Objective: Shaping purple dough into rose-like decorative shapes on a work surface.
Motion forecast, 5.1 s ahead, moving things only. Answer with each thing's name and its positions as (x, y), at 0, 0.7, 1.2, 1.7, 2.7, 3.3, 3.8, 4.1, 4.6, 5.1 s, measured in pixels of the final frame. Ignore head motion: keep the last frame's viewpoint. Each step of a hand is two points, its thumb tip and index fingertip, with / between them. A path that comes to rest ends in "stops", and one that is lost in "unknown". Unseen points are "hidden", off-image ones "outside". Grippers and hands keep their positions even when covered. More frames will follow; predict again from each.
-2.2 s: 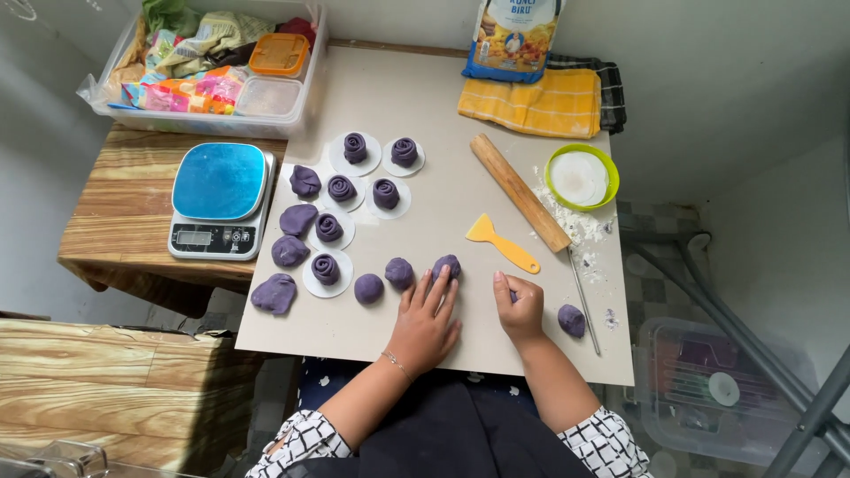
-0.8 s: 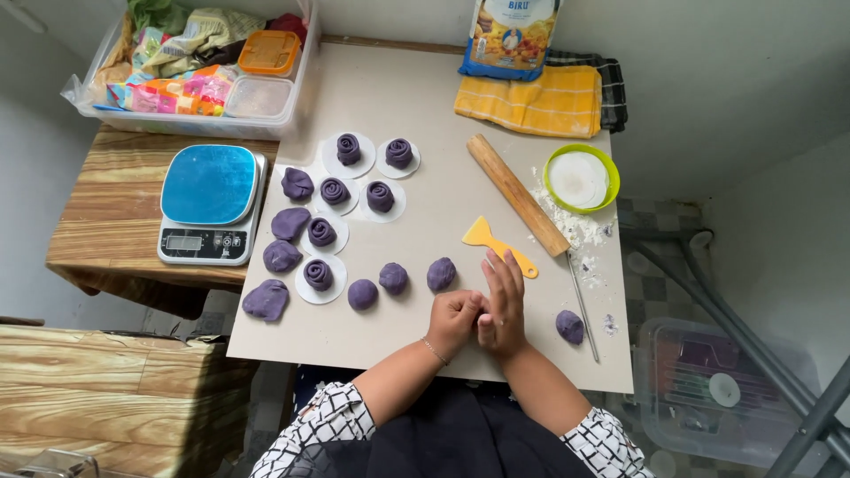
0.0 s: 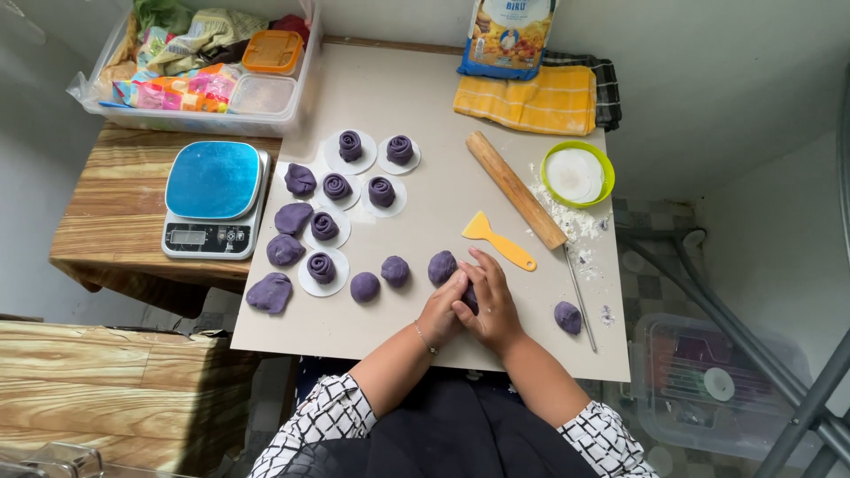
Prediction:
purple dough ball: (470, 297) hidden hidden hidden (503, 287) (480, 284) (462, 281) (455, 287) (454, 290) hidden
left hand: (470, 274)/(491, 267) (451, 267)/(501, 267) (452, 269)/(490, 273) (462, 272)/(466, 299) (469, 287)/(491, 273) (471, 291)/(484, 272) (457, 274)/(469, 267) (466, 278)/(473, 280) (471, 283)/(473, 286) (462, 278)/(476, 279)
right hand: (455, 303)/(461, 262) (463, 291)/(463, 294) (441, 299)/(436, 281) (446, 310)/(453, 267) (492, 268)/(487, 270) (487, 273)/(492, 314) (457, 292)/(468, 259) (474, 289)/(480, 255) (457, 304)/(448, 270) (467, 294)/(457, 269)

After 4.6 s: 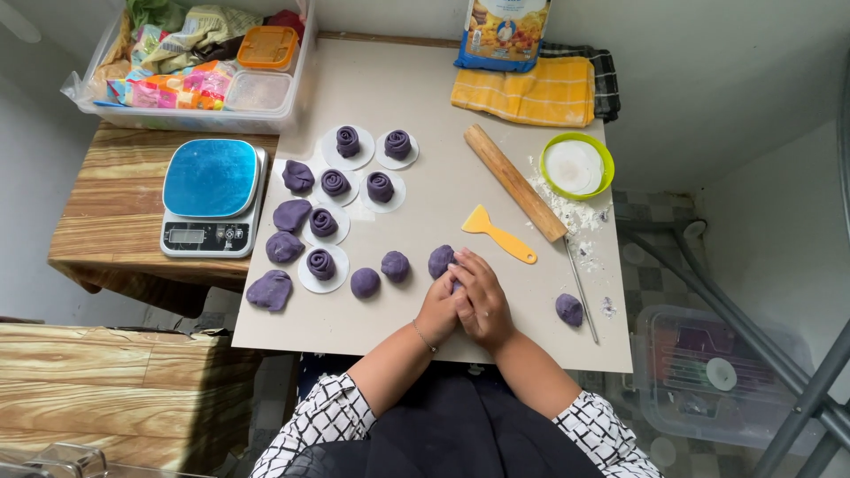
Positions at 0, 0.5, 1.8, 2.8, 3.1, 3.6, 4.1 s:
purple dough ball: (457, 284) hidden hidden (480, 284) (487, 285) (471, 307) hidden
left hand: (473, 277)/(476, 280) (464, 272)/(478, 273) (452, 267)/(495, 264) (425, 259)/(493, 265) (430, 262)/(494, 277) (443, 263)/(502, 280) (448, 264)/(499, 274)
right hand: (459, 298)/(450, 264) (470, 288)/(459, 263) (495, 273)/(492, 302) (451, 286)/(464, 269) (473, 270)/(478, 269) (442, 289)/(450, 307) (447, 281)/(451, 303)

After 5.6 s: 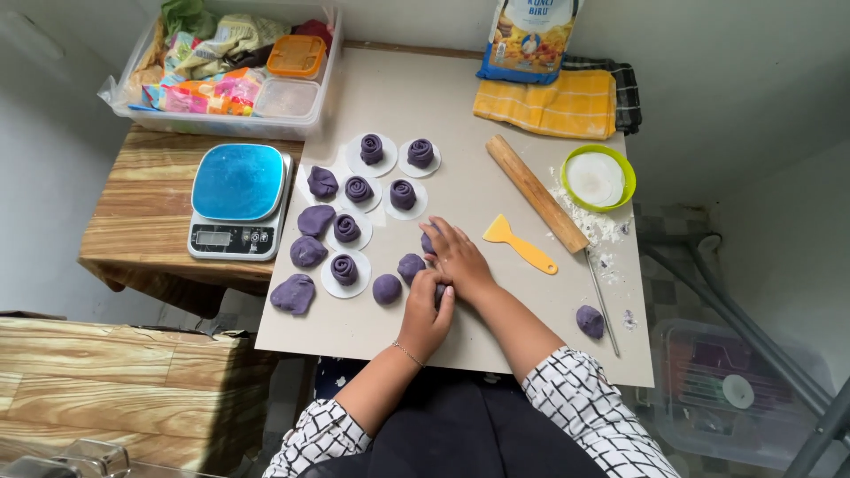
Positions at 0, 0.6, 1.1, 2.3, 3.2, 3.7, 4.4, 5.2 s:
purple dough ball: (440, 293) (494, 286) (476, 282) hidden hidden (494, 289) (488, 286) (482, 282)
purple dough ball: (430, 242) (406, 228) stops
left hand: (448, 286)/(449, 282) (492, 298)/(494, 270) (466, 286)/(474, 263) (450, 278)/(449, 252) (455, 304)/(454, 272) stops
right hand: (424, 258)/(424, 224) (520, 282)/(504, 267) (475, 292)/(475, 263) (476, 289)/(474, 267) (476, 286)/(477, 262) (529, 271)/(518, 259) (462, 298)/(458, 273) (489, 279)/(479, 265)

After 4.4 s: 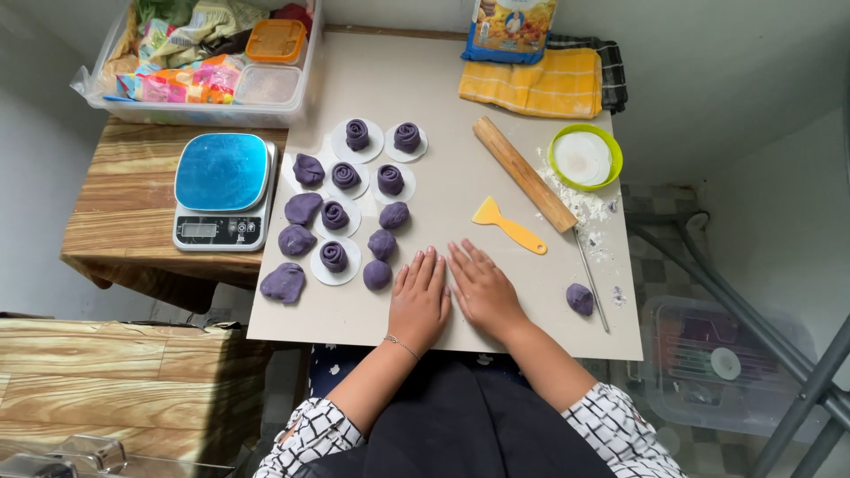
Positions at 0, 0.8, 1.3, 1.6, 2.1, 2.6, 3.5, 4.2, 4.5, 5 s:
right hand: (452, 284)/(447, 259) (478, 264)/(467, 251) (459, 289)/(475, 257) (457, 287)/(451, 267) (455, 280)/(450, 259) (452, 276)/(445, 256) (459, 279)/(451, 266) (462, 307)/(454, 300) (467, 270)/(468, 246) (460, 274)/(461, 245)

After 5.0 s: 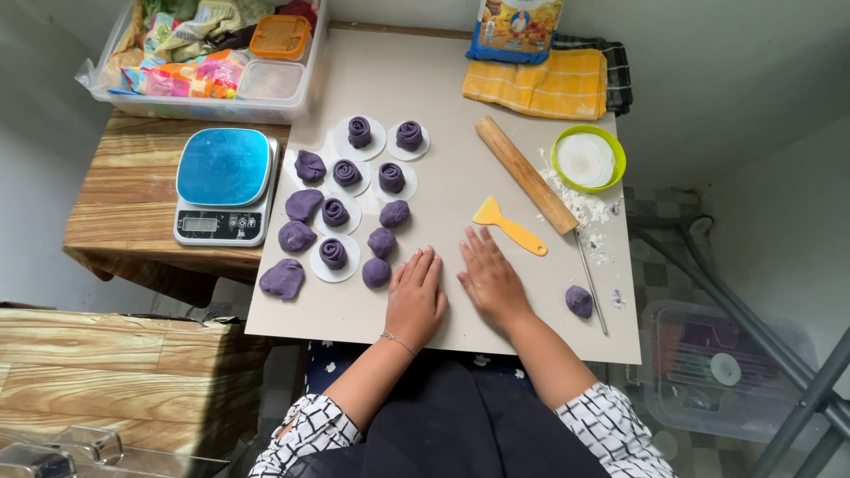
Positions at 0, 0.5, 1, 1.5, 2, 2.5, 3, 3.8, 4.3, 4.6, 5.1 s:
right hand: (458, 273)/(460, 244) (467, 290)/(453, 272) (461, 283)/(459, 262) (465, 289)/(459, 271) (460, 279)/(465, 261) (459, 278)/(462, 255) (463, 276)/(463, 252) (466, 284)/(464, 247) (471, 281)/(465, 271) (473, 275)/(469, 257) (465, 274)/(466, 253)

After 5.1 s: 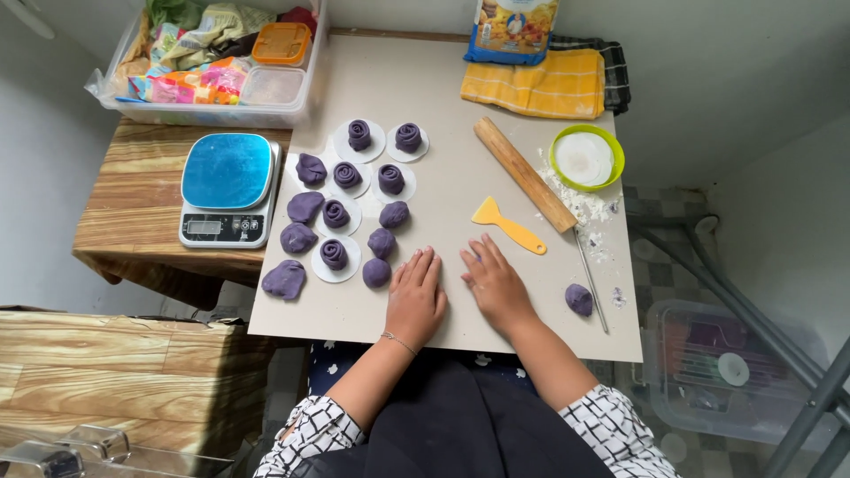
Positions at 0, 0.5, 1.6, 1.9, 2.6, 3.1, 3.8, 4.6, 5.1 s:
right hand: (462, 274)/(464, 253) (460, 280)/(463, 249) (464, 298)/(455, 292) (461, 287)/(451, 268) (465, 281)/(461, 267) (465, 275)/(466, 254) (462, 284)/(456, 271) (465, 276)/(459, 255) (468, 273)/(464, 256)

